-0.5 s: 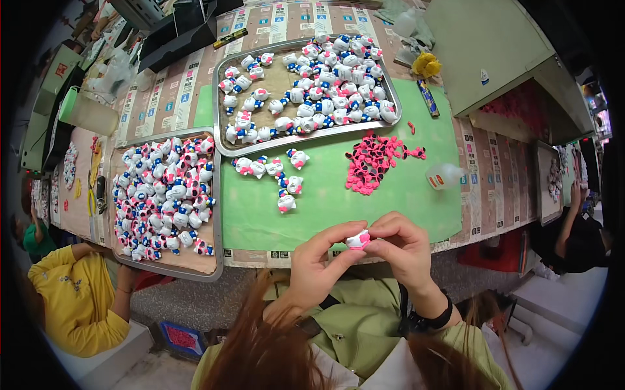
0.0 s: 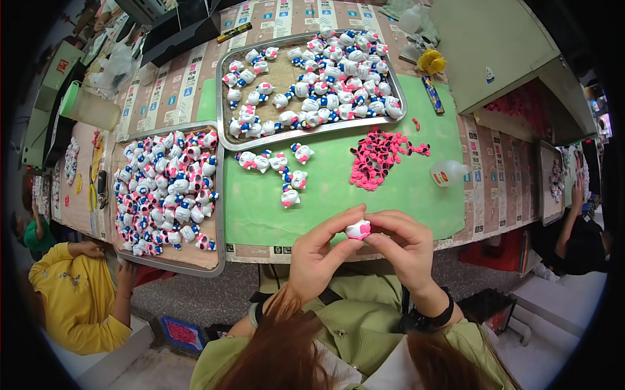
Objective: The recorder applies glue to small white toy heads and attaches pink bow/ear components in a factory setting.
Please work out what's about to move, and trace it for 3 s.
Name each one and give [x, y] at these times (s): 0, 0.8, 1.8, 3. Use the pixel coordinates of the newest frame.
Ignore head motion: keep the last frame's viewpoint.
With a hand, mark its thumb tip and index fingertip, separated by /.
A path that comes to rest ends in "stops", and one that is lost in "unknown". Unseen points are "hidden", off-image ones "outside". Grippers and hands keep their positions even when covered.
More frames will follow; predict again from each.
small white toy figure with pink bow: [358, 230] [360, 239] [348, 231] [307, 212]
left hand: [356, 242]/[359, 214] [356, 249]/[363, 230] [338, 227]/[352, 215] [301, 220]/[294, 203]
right hand: [370, 237]/[369, 221] [370, 247]/[369, 230] [355, 242]/[358, 226] [369, 228]/[363, 208]

